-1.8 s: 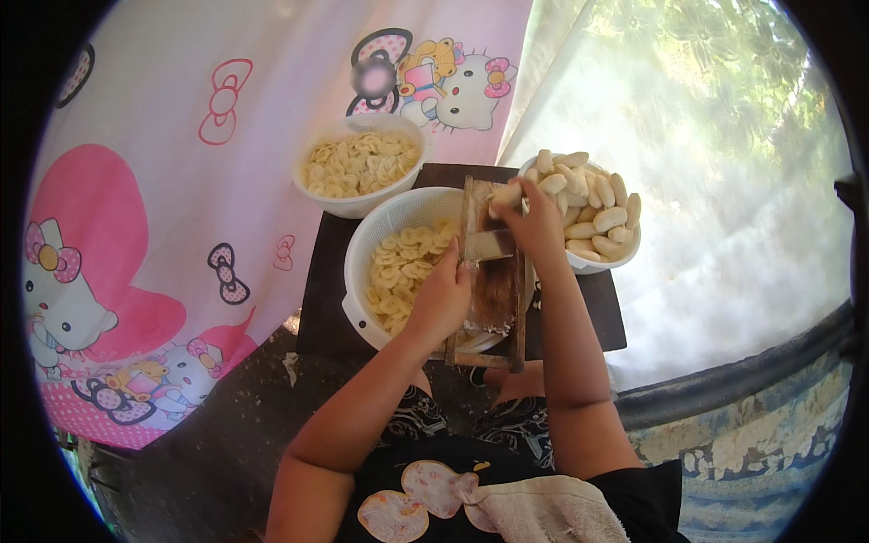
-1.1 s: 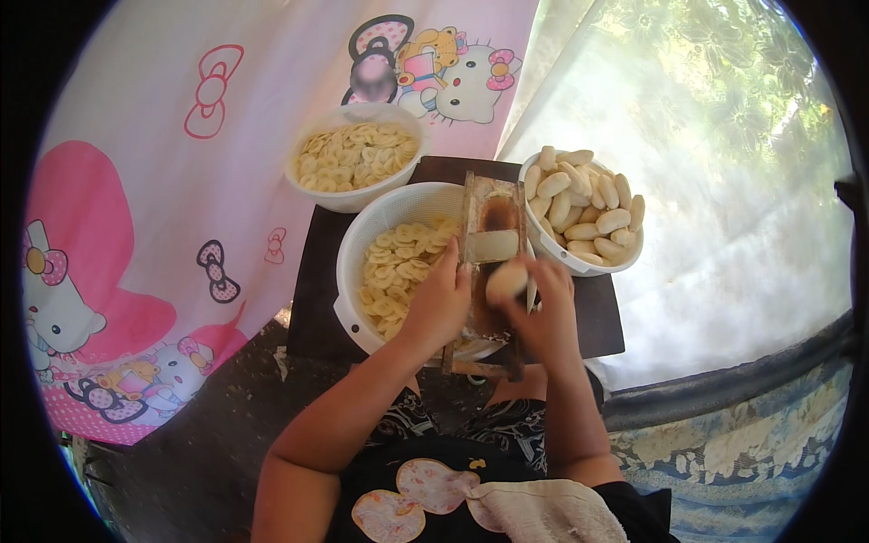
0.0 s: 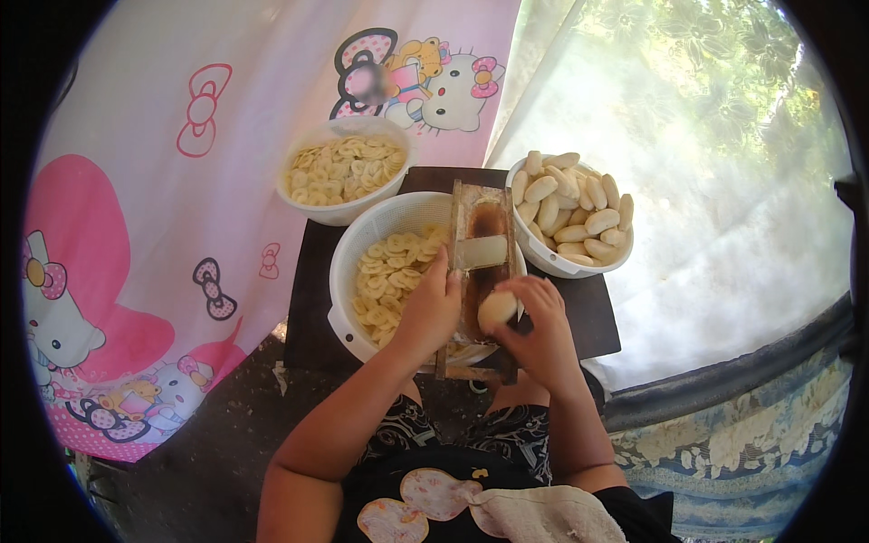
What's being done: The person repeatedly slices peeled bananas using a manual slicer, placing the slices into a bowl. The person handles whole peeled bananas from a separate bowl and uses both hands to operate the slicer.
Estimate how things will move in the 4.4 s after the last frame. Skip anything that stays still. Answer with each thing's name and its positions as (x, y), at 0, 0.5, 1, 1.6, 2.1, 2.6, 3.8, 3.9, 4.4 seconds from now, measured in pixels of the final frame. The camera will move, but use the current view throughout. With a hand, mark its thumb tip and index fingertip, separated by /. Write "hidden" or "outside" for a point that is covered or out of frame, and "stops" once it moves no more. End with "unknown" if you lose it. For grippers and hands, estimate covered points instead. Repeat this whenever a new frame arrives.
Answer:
peeled banana: (497, 310) (494, 300) (493, 272) (494, 303) (499, 290) (497, 267) (502, 294) (499, 226) (501, 236)
right hand: (488, 316)/(501, 278) (487, 310)/(501, 271) (485, 285)/(501, 249) (485, 307)/(498, 269) (489, 301)/(506, 262) (492, 281)/(506, 246) (497, 291)/(509, 256) (492, 244)/(507, 214) (492, 250)/(509, 216)

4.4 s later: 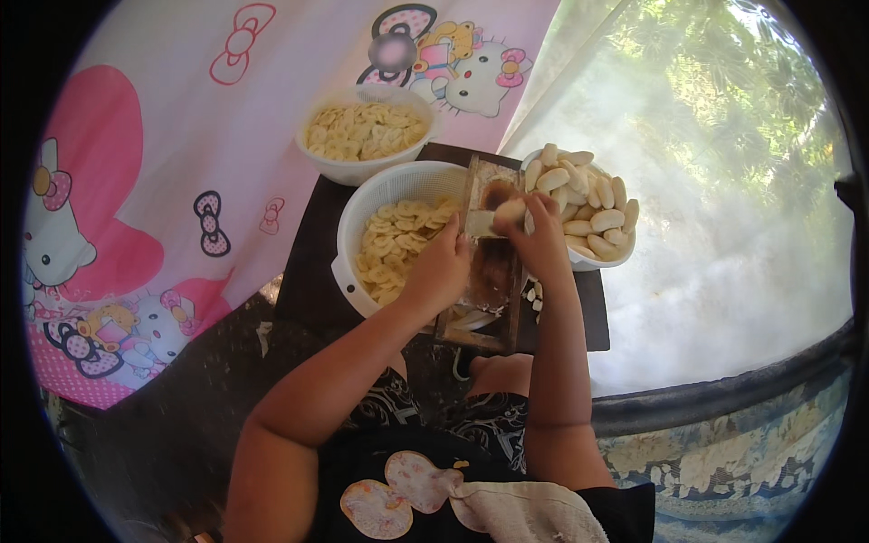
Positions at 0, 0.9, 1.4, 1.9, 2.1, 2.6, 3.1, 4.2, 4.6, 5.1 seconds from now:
peeled banana: (509, 214) (498, 279) (498, 268) (497, 271) (503, 213) (499, 221) (495, 234) (484, 253) (491, 212) (493, 206)
right hand: (498, 226)/(520, 198) (493, 280)/(512, 248) (489, 273)/(509, 241) (491, 275)/(505, 249) (496, 227)/(512, 203) (493, 233)/(509, 209) (486, 246)/(501, 222) (480, 260)/(488, 234) (481, 224)/(490, 201) (482, 217)/(493, 195)

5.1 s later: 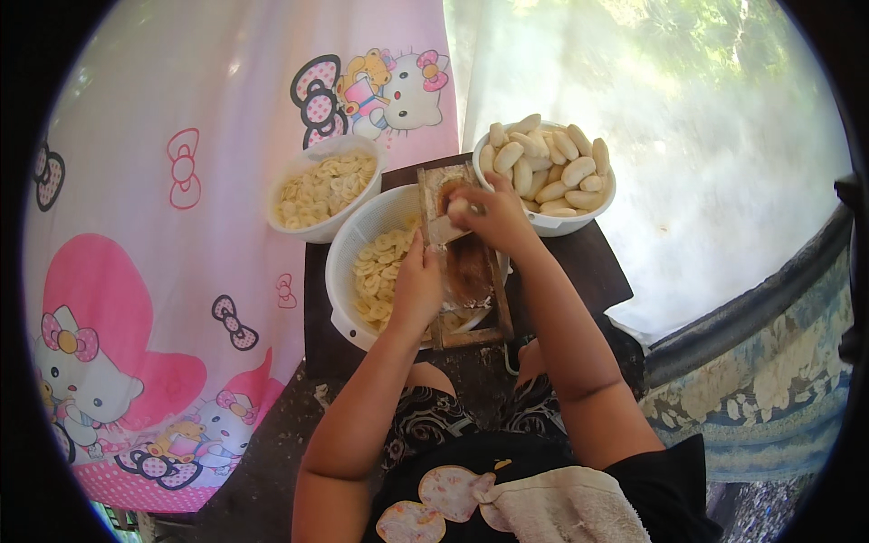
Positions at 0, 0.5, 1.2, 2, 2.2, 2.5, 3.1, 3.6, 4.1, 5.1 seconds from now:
peeled banana: (459, 209) (456, 204) (458, 206) (477, 255) (464, 213) (468, 210) (465, 215) (473, 255) (473, 242) (478, 257)
right hand: (453, 224)/(455, 198) (449, 216)/(453, 192) (455, 219)/(457, 197) (469, 259)/(467, 237) (459, 220)/(460, 200) (460, 216)/(461, 197) (460, 221)/(461, 201) (471, 257)/(471, 235) (467, 242)/(472, 224) (473, 252)/(477, 239)

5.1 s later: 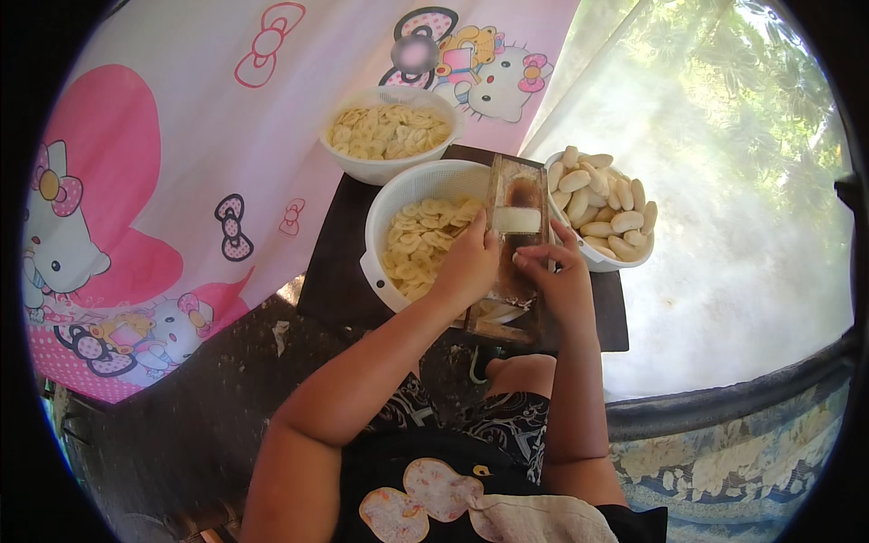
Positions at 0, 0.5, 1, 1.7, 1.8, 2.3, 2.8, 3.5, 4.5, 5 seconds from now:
wooden mandoline slicer: (513, 248) (512, 246) (512, 247) (515, 249) (515, 249) (467, 220) (438, 191) (491, 239) (498, 242) (501, 242)
peeled banana: (519, 259) (524, 256) (522, 221) (537, 285) hidden hidden hidden hidden hidden hidden
peeled banana: (574, 181) (574, 181) (574, 181) (574, 181) (574, 181) (574, 181) (574, 181) (569, 179) (517, 193) (518, 260)
left hand: (492, 230)/(478, 208) (493, 232)/(479, 211) (489, 230)/(475, 209) (475, 216)/(452, 190) (470, 214)/(447, 186) (417, 212)/(421, 192) (375, 190)/(393, 173) (456, 243)/(445, 220) (480, 233)/(471, 212) (479, 236)/(468, 215)
right hand: (518, 253)/(524, 243) (520, 251)/(524, 243) (522, 231)/(525, 220) (552, 295)/(549, 284) (577, 279)/(578, 269) (527, 301)/(544, 280) (537, 265)/(553, 246) (564, 171)/(585, 173) (507, 200)/(516, 171) (512, 262)/(526, 223)

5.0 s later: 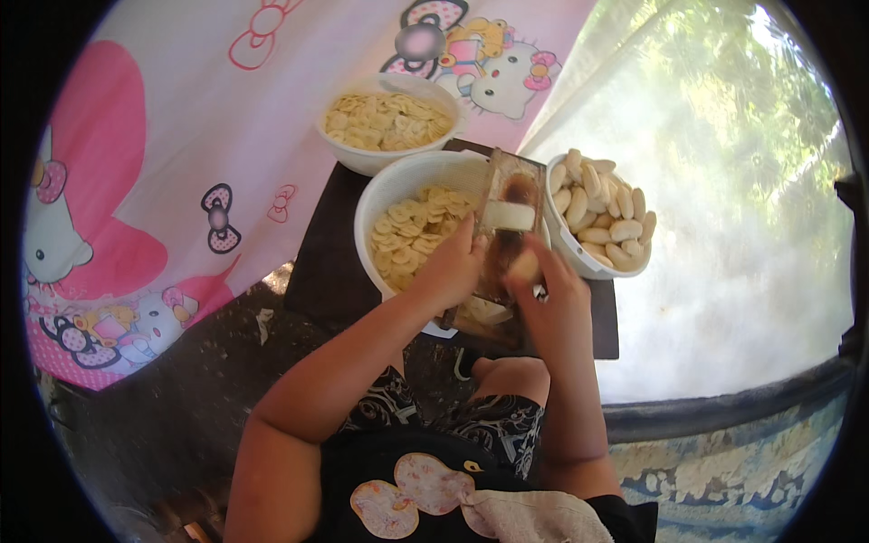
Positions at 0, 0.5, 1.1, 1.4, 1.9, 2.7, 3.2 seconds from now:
peeled banana: (523, 269) (521, 268) (520, 224) (520, 230) (525, 231) (524, 172) (524, 172)
right hand: (514, 269)/(531, 229) (511, 266)/(528, 226) (508, 227)/(529, 197) (506, 240)/(522, 206) (512, 232)/(528, 203) (513, 181)/(529, 164) (509, 184)/(528, 162)

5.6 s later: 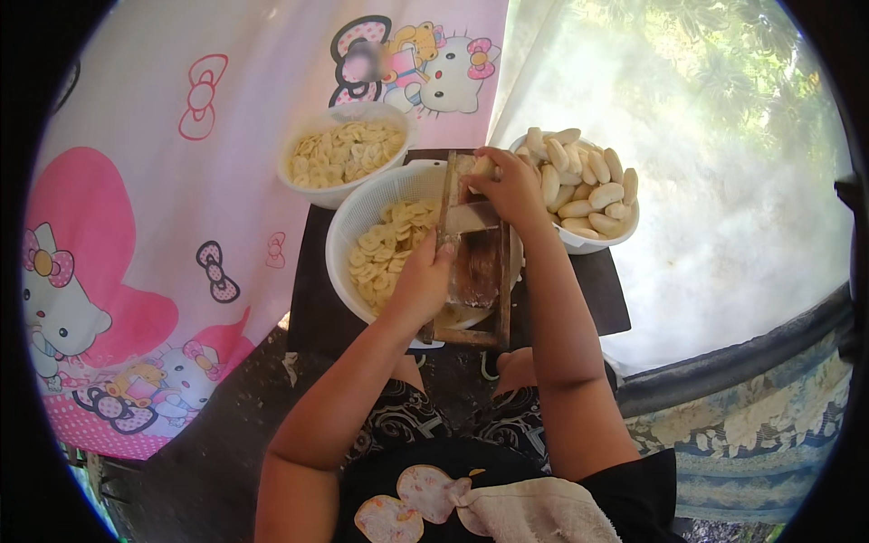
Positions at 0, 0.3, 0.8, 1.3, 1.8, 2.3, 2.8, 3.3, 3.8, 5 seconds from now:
peeled banana: (479, 171) (481, 248) (482, 248) (479, 227) (474, 224) (480, 227) (487, 198) (489, 188) (489, 185) (488, 195)
right hand: (469, 194)/(478, 166) (476, 252)/(481, 215) (473, 252)/(478, 213) (475, 238)/(479, 199) (473, 240)/(474, 202) (467, 246)/(477, 202) (473, 223)/(484, 177) (479, 211)/(487, 173) (481, 205)/(488, 169) (480, 215)/(485, 180)

